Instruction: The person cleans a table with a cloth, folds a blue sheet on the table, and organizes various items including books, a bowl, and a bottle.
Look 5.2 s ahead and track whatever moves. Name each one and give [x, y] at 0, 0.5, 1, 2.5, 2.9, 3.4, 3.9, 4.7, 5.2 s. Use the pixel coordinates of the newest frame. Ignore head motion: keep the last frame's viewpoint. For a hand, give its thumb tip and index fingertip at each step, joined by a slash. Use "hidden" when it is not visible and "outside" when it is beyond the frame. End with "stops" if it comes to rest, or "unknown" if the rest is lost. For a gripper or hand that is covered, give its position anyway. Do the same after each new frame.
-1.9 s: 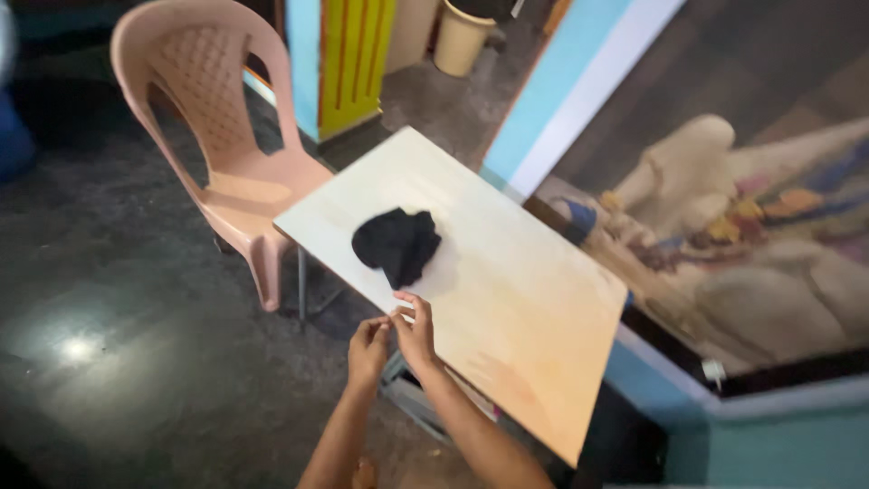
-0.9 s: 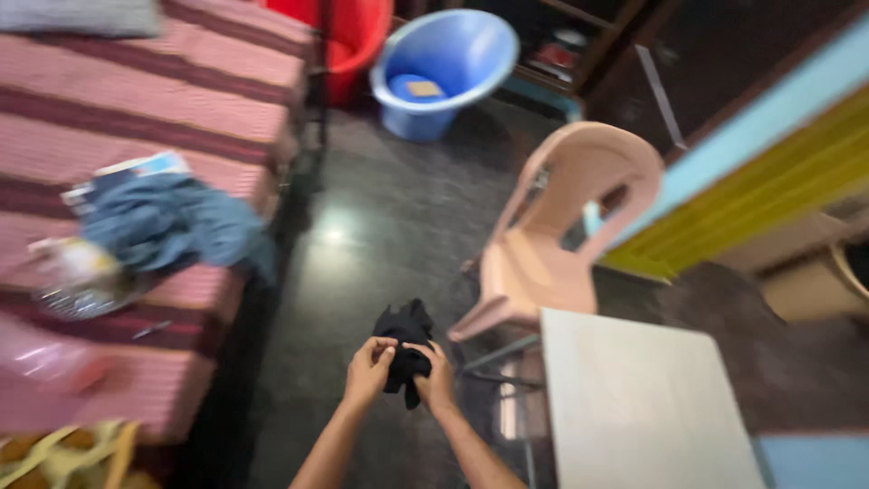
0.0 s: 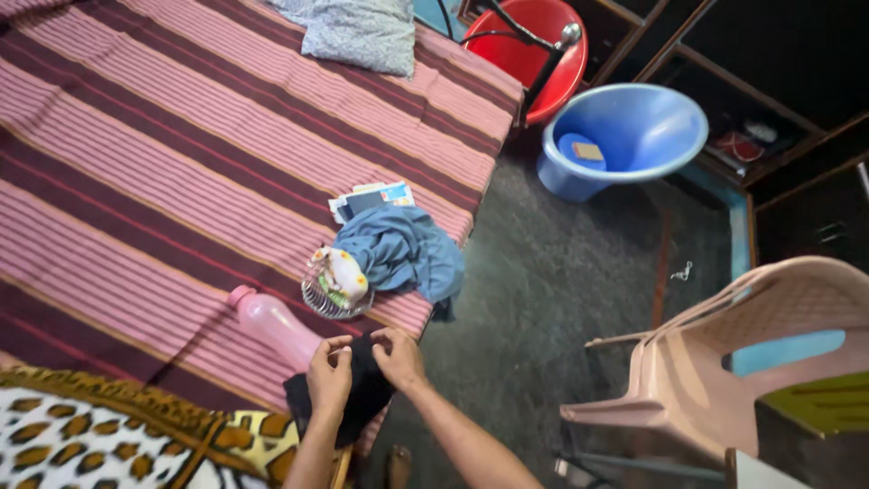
blue sheet: [402, 253] [402, 253] [412, 245] outside outside outside outside outside outside
left hand: [347, 348]/[346, 341] [365, 290]/[366, 282] [382, 278]/[382, 272] outside outside outside outside outside outside
right hand: [377, 347]/[374, 338] [412, 275]/[430, 228] [458, 230]/[453, 219] outside outside outside outside outside outside

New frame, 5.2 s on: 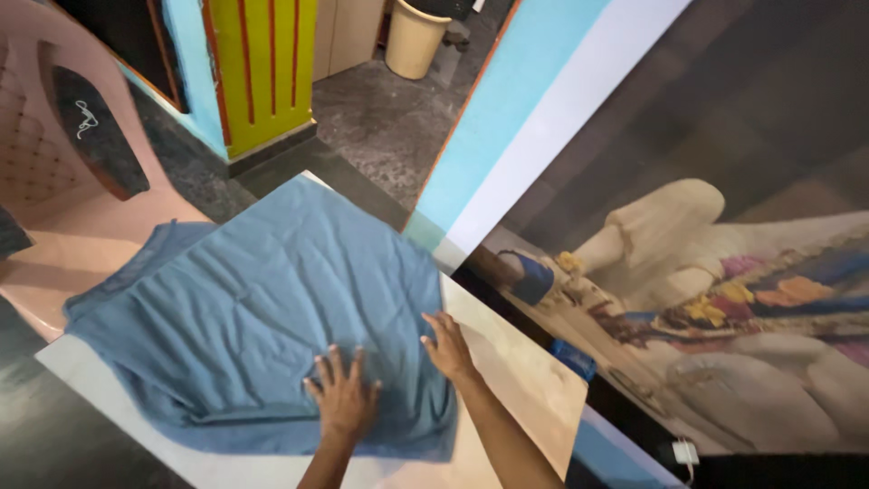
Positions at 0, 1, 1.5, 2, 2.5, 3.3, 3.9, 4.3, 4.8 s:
blue sheet: [278, 323] [304, 316] [298, 366] [273, 410] [369, 361] [360, 366] [372, 360] [373, 358] [394, 406]
left hand: [376, 386]/[362, 352] [421, 424]/[417, 368] outside outside/[358, 473] [455, 460]/[454, 415] outside/[424, 472] outside outside outside
right hand: [423, 337]/[426, 312] [451, 322]/[465, 295] [468, 437]/[497, 409] [426, 453]/[438, 414] [521, 415]/[536, 383] [546, 439]/[522, 433] [565, 378]/[586, 358] [541, 395]/[547, 369] [600, 424]/[624, 407]

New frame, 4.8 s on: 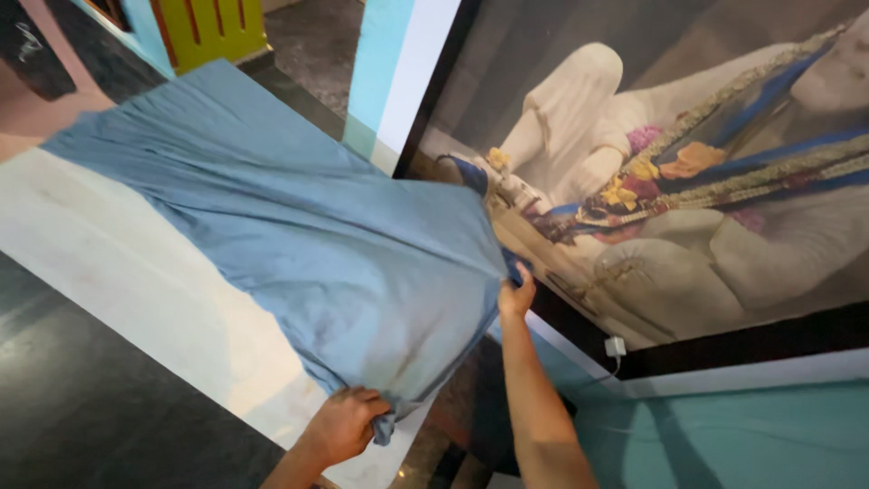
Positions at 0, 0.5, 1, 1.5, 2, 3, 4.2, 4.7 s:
blue sheet: [312, 238] [298, 244] [282, 238] [280, 234] [290, 233] [305, 222] [255, 172] [250, 177]
left hand: [369, 428]/[382, 414] [351, 465]/[364, 451] [332, 387]/[340, 373] [326, 344]/[321, 307] [318, 336]/[316, 310] [221, 250]/[240, 262] [45, 149]/outside [192, 156]/[167, 123]
right hand: [499, 273]/[520, 259] [405, 334]/[419, 305] [428, 301]/[439, 285] [444, 287]/[463, 265] [343, 287]/[345, 270] [263, 245]/[264, 243] [266, 136]/[271, 118] [266, 113]/[275, 88]

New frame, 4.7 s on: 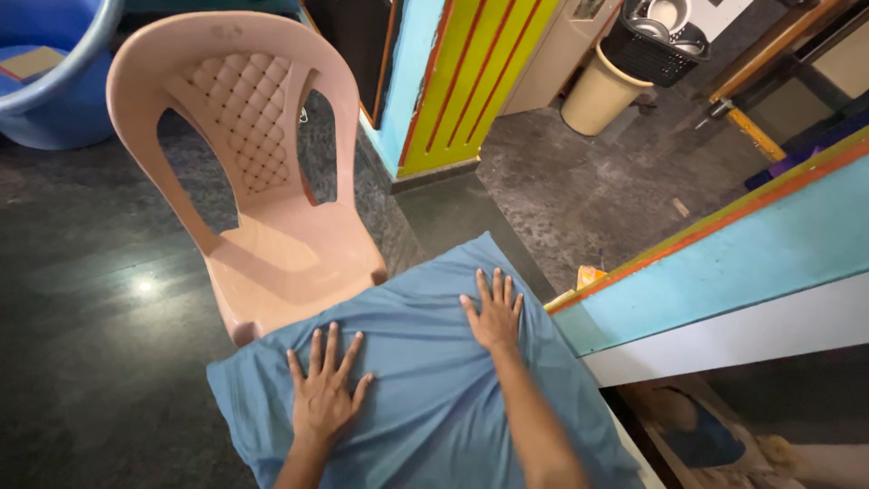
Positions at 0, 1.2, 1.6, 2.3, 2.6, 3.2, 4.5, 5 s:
blue sheet: [421, 401] [410, 488] outside outside outside outside outside outside
left hand: [370, 374]/[358, 331] outside outside outside outside outside outside [257, 443]/[254, 400]
right hand: [462, 299]/[482, 270] outside outside outside outside outside outside outside

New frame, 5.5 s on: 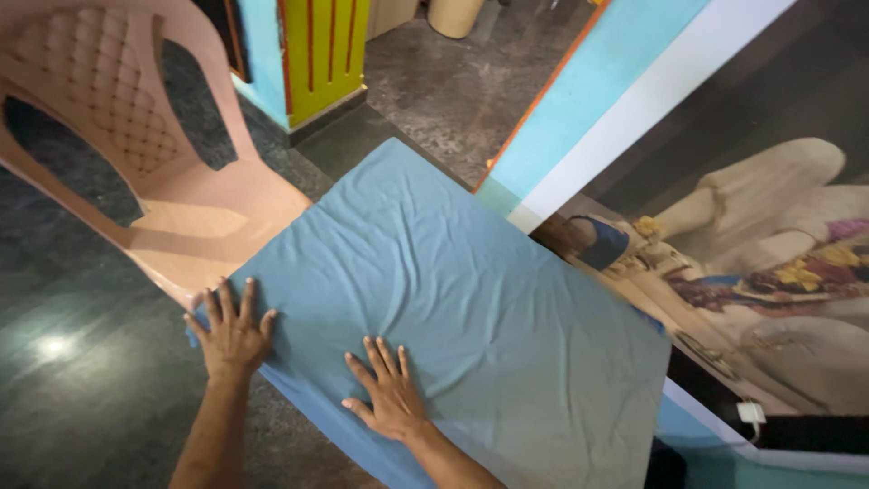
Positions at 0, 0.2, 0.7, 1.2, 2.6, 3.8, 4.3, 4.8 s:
blue sheet: [441, 326] [437, 331] [412, 331] [440, 350] [442, 360] [442, 360] [442, 360] hidden
left hand: [274, 312]/[247, 279] [255, 316]/[220, 283] [462, 450]/[461, 406] outside outside/[468, 471] unknown
right hand: [344, 401]/[350, 354] [396, 389]/[409, 346] [556, 439]/[579, 414] [574, 488]/[605, 460] outside/[543, 483] unknown

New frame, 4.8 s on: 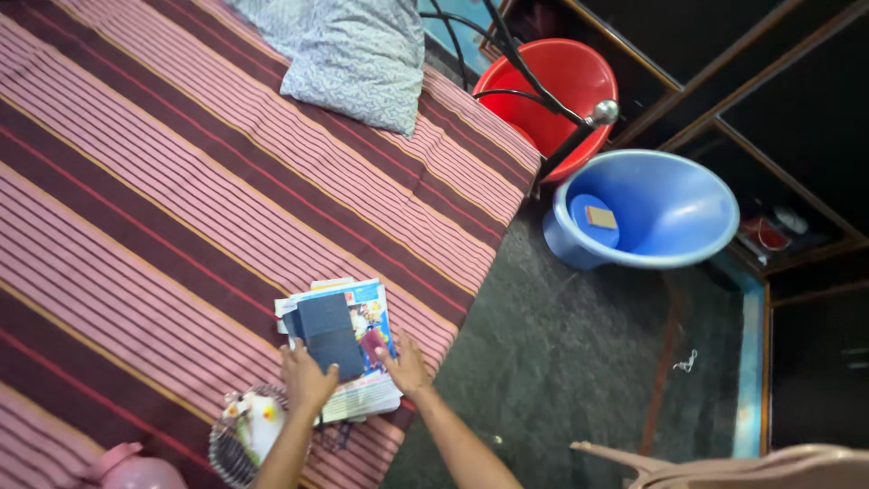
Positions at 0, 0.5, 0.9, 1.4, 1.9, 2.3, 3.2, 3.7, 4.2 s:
dark blue notebook: [327, 337] [341, 338] [353, 325] [363, 326] [316, 318] [294, 317] stops
colorful magazine: [357, 353] [361, 354] [367, 311] [382, 320] [373, 321] [372, 317] [371, 333] [347, 321] [339, 322]
folded newspaper: [331, 284] [341, 280] [361, 270] [381, 249] [384, 243] [384, 237] [387, 234] [397, 223] [397, 223]
small maroon case: [373, 348] [379, 344] [393, 339] [411, 343] [409, 344] [413, 336] [411, 366] hidden hidden
left hand: [335, 366]/[295, 339] [342, 347]/[331, 342] [352, 347]/[341, 320] [377, 336]/[336, 303] [338, 339]/[286, 310] [338, 323]/[320, 311] [355, 337]/[338, 329] [372, 313]/[363, 314] [295, 312]/[293, 310]
right hand: [378, 350]/[399, 327] [362, 347]/[372, 338] [377, 346]/[392, 311] [404, 332]/[407, 325] [396, 341]/[400, 333] [400, 335]/[412, 312] [399, 346]/[401, 340] [382, 354]/[381, 321] [395, 324]/[401, 317]

